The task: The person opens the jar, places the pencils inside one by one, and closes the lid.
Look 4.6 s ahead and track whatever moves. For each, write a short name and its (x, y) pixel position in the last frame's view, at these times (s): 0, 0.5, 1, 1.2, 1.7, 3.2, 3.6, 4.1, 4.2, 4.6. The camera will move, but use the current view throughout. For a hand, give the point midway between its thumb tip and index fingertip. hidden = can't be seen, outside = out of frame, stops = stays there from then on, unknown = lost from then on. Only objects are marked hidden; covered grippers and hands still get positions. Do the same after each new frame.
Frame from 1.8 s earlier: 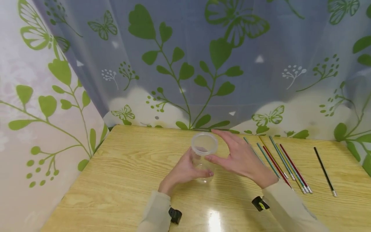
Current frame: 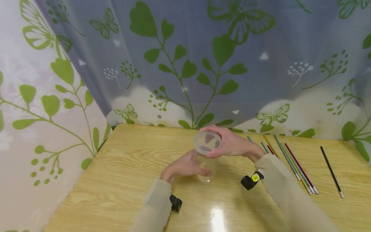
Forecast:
right hand: (201, 143) (209, 143) (208, 142) (207, 141) (209, 141) stops

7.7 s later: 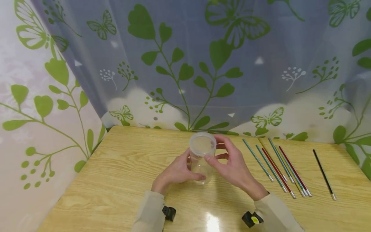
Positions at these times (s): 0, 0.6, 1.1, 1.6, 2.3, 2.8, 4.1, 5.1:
clear plastic jar: (202, 164) (202, 164) (202, 164) (202, 163) (201, 163) (201, 162) (199, 156) (198, 152)
round translucent lid: (203, 144) (203, 144) (203, 144) (203, 144) (203, 144) (203, 143) (215, 151) (223, 177)
left hand: (203, 159) (203, 159) (203, 158) (203, 158) (203, 158) (203, 158) (198, 153) (197, 150)
right hand: (207, 145) (207, 145) (207, 144) (205, 144) (204, 145) (203, 145) (216, 157) (224, 182)

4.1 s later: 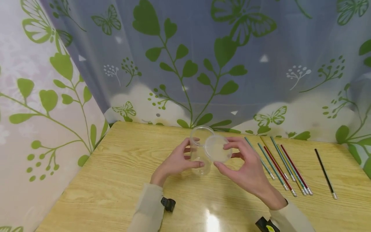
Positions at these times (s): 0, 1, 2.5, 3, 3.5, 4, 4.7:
round translucent lid: (218, 149) (225, 174) (220, 202) stops
right hand: (219, 155) (226, 179) (220, 203) (224, 190) (235, 177) (255, 163) (287, 154)

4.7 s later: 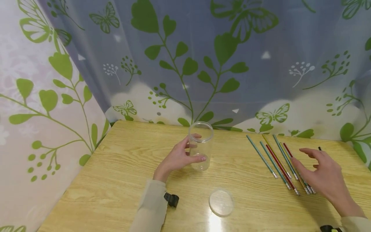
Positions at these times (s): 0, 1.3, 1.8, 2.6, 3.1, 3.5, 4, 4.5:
black striped pencil: hidden (329, 172) (328, 173) (323, 166) (313, 155) (305, 143) (296, 137) (287, 129)
right hand: (290, 153) (321, 155) (318, 156) (317, 147) (310, 136) (304, 130) (298, 125) (290, 120)

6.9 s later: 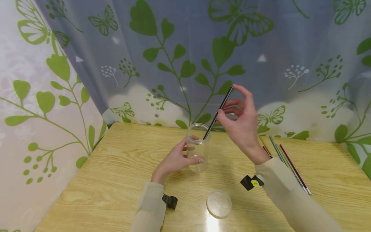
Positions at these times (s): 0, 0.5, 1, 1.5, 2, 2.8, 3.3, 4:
black striped pencil: (217, 115) (207, 131) (201, 146) (200, 151) (198, 148) stops
right hand: (224, 100) (209, 112) (201, 129) (200, 134) (204, 130) (227, 131) (246, 135) (264, 144)

